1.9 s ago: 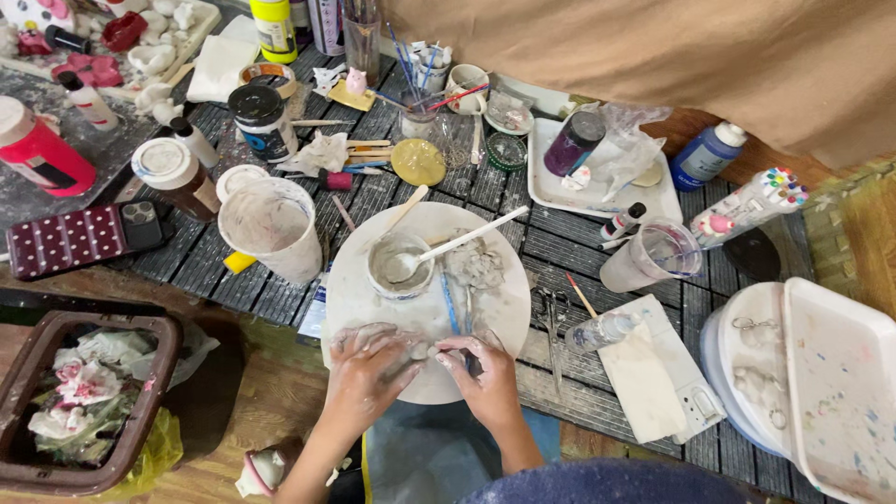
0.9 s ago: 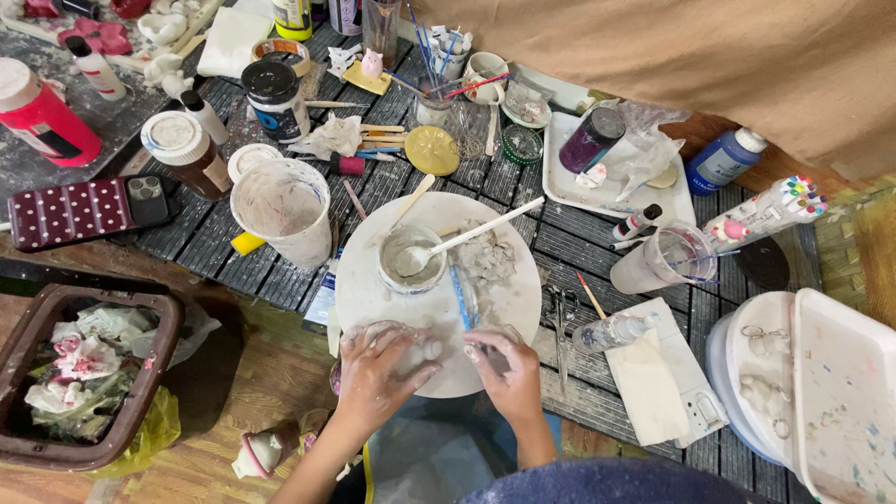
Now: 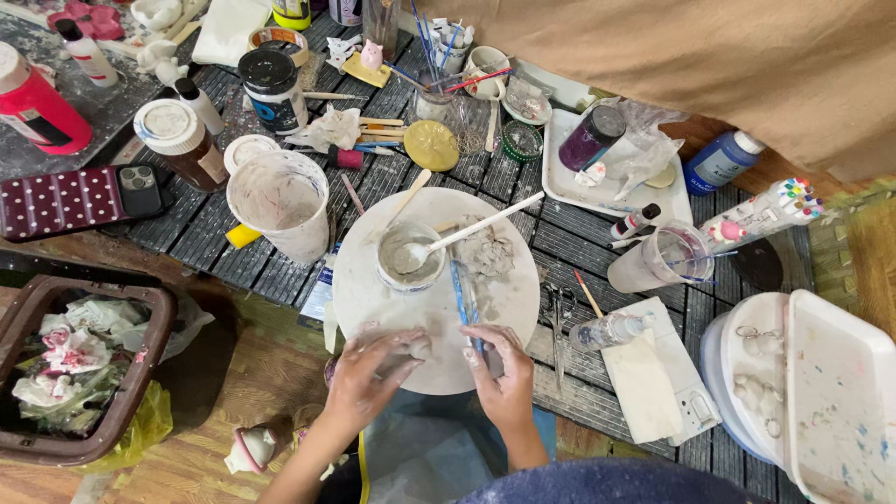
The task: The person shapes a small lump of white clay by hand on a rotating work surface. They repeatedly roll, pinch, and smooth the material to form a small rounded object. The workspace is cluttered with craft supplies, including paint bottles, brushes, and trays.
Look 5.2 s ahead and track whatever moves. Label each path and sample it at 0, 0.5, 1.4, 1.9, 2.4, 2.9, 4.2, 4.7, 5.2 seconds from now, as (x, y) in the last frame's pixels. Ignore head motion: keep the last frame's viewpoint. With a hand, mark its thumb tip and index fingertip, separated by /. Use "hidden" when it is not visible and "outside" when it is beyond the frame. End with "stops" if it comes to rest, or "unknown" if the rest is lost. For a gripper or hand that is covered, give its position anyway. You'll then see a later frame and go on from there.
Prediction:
small rounded clay piece: (420, 349) (457, 351) (468, 351) (462, 349) (456, 349) (461, 355) (453, 346) (457, 354) (459, 355)
left hand: (417, 368)/(418, 338) (452, 376)/(450, 326) (464, 365)/(470, 335) (463, 365)/(468, 334) (455, 365)/(456, 328) (461, 368)/(460, 335) (454, 360)/(448, 326) (453, 370)/(457, 336) (457, 370)/(457, 345)

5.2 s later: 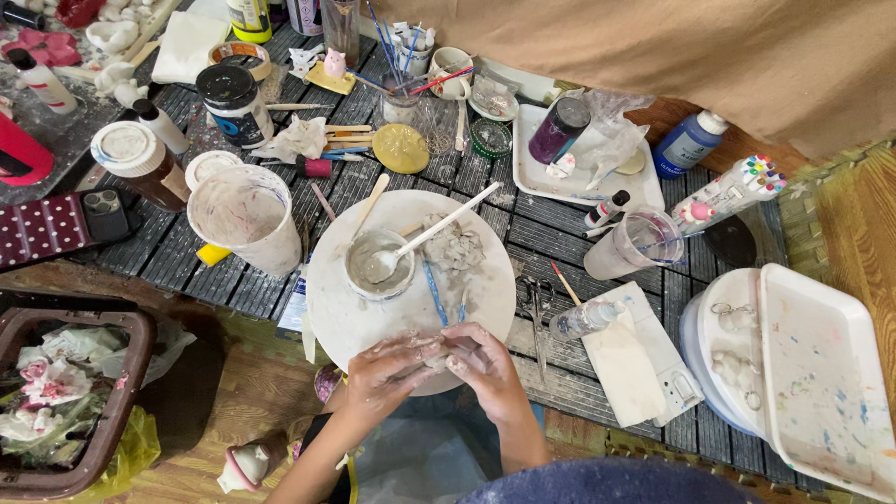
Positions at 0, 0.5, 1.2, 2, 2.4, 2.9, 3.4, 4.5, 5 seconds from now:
right hand: (450, 363)/(449, 336) (435, 366)/(444, 335) (451, 364)/(452, 338) (447, 365)/(448, 338) (450, 362)/(451, 337) (454, 358)/(453, 337) (442, 373)/(449, 336) (447, 369)/(446, 335) (433, 372)/(440, 353)

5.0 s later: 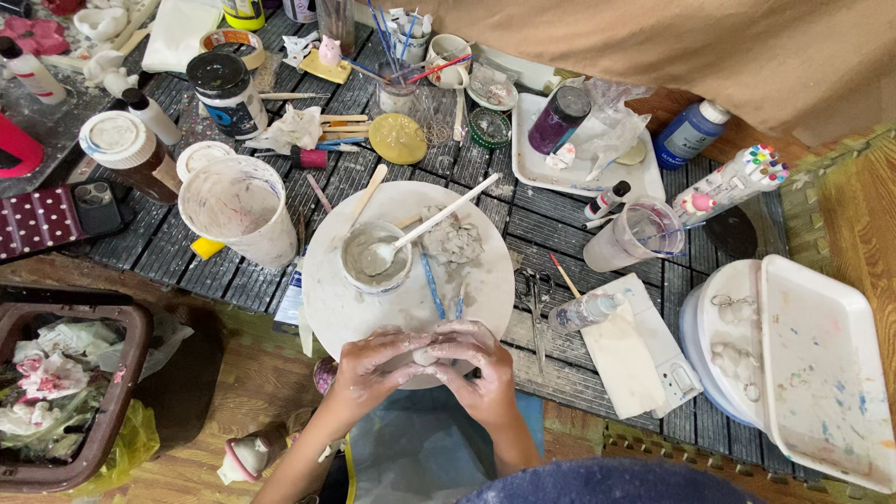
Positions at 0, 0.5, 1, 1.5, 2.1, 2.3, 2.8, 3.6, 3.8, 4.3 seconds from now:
small rounded clay piece: (424, 356) (431, 353) (431, 357) (427, 357) (422, 356) (425, 359) (426, 357) (443, 343) (445, 341) (464, 315)
left hand: (420, 370)/(425, 335) (426, 372)/(431, 341) (427, 375)/(430, 346) (424, 378)/(425, 340) (420, 368)/(416, 341) (420, 372)/(418, 342) (423, 372)/(419, 343) (435, 372)/(431, 328) (427, 371)/(428, 335) (463, 336)/(456, 298)
right hand: (430, 366)/(438, 347) (431, 365)/(438, 327) (441, 364)/(440, 330) (437, 365)/(438, 329) (430, 369)/(431, 350) (434, 369)/(430, 354) (437, 372)/(441, 335) (441, 354)/(447, 326) (445, 355)/(448, 324) (477, 322)/(472, 301)

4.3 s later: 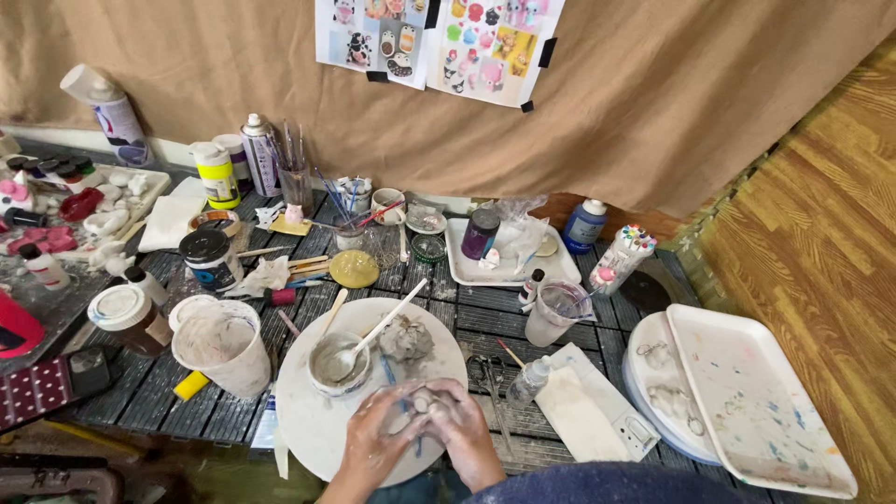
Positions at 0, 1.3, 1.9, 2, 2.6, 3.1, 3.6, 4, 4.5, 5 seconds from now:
small rounded clay piece: (423, 402) (437, 413) (441, 420) (441, 419) (426, 411) (428, 402) (424, 405) (420, 402) stops
left hand: (424, 421)/(412, 386) (434, 431)/(435, 393) (434, 435)/(441, 401) (433, 434)/(442, 402) (429, 426)/(417, 396) (423, 416)/(426, 394) (423, 417)/(420, 392) (421, 413)/(415, 388) stops
right hand: (435, 408)/(430, 390) (453, 411)/(448, 397) (450, 415)/(451, 394) (449, 416)/(451, 393) (431, 421)/(437, 401) (435, 410)/(442, 377) (434, 408)/(436, 396) (434, 411)/(435, 392) (437, 409)/(439, 390) (431, 411)/(433, 395)

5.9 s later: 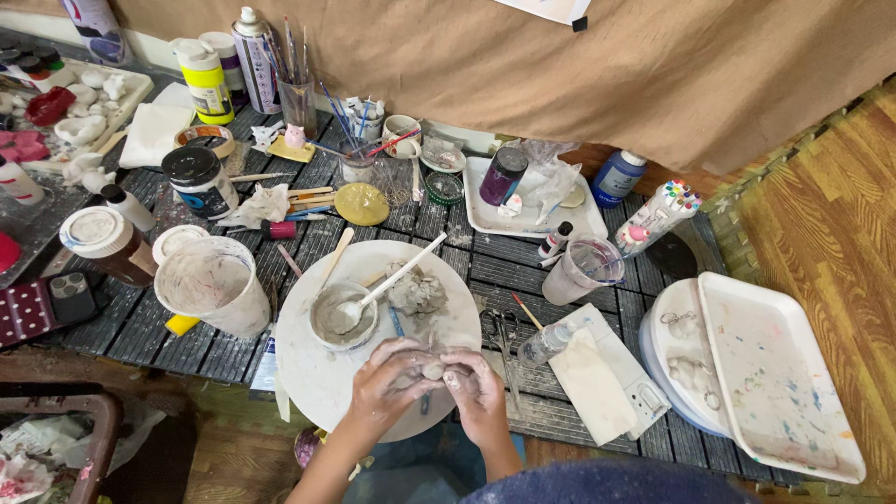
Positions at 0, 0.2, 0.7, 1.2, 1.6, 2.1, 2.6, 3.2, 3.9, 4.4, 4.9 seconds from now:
right hand: (447, 376)/(448, 354) (453, 370)/(446, 352) (457, 370)/(454, 347) (456, 372)/(447, 358) (458, 377)/(443, 364) (450, 379)/(443, 358) (443, 388)/(439, 358) (432, 387)/(439, 359) (443, 385)/(445, 363) (439, 388)/(446, 370) (453, 376)/(444, 366)

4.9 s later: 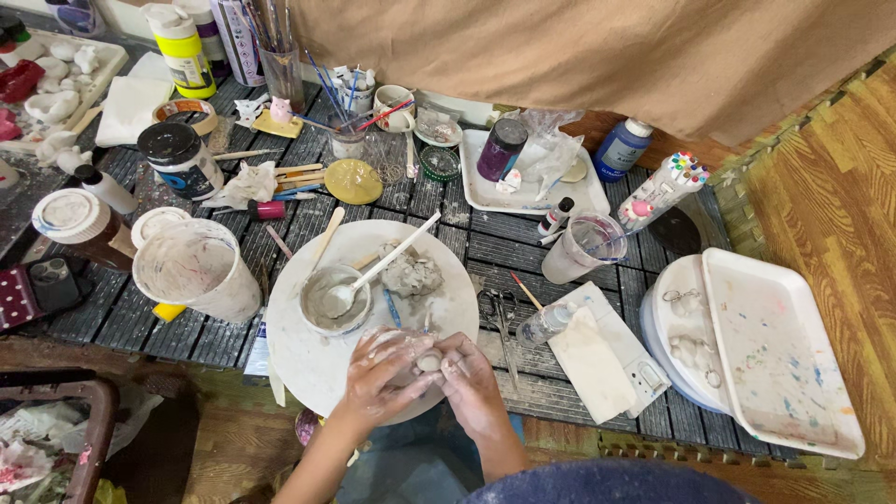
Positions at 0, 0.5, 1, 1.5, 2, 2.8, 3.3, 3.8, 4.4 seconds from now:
left hand: (434, 374)/(426, 340) (431, 375)/(423, 355) (437, 380)/(413, 351) (426, 375)/(418, 356) (428, 373)/(423, 356) (438, 378)/(416, 341) (437, 377)/(426, 336) (434, 379)/(424, 342) (429, 368)/(419, 335)

